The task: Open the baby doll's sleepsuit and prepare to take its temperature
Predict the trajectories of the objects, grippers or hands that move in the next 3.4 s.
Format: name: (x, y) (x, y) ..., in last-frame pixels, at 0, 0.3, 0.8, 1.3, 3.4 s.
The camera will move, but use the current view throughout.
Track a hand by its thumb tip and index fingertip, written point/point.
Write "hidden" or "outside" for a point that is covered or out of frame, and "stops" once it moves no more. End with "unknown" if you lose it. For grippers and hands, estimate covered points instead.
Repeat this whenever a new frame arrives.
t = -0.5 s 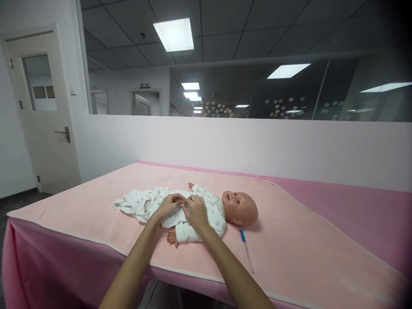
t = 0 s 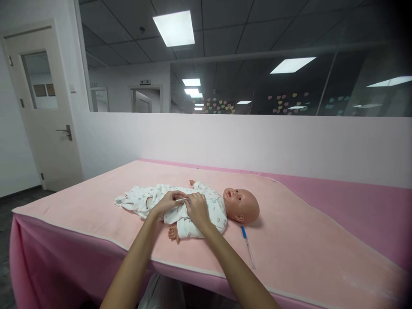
right hand: (187, 199)/(185, 200) (189, 197)/(186, 199) (189, 198)/(187, 200) (197, 233)/(194, 224) unknown

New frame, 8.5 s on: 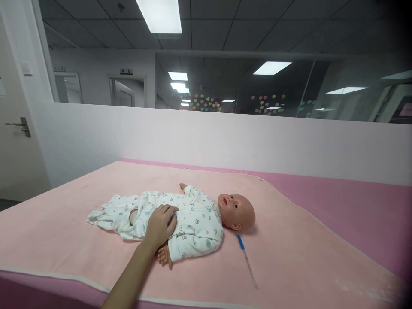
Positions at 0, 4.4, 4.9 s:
left hand: (174, 215)/(179, 211) (212, 215)/(214, 210) (212, 213)/(213, 210)

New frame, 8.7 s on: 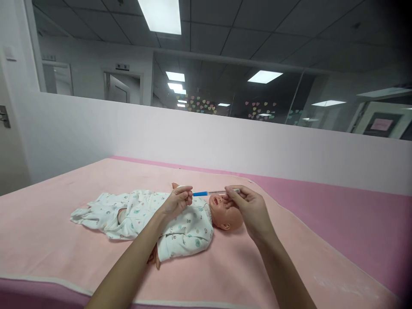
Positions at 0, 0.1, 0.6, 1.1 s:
clear thermometer with blue cap: (213, 192) (209, 192) (237, 164) (247, 198)
right hand: (229, 189)/(227, 193) (222, 187)/(220, 191) (226, 154)/(234, 171) (230, 174)/(227, 196)

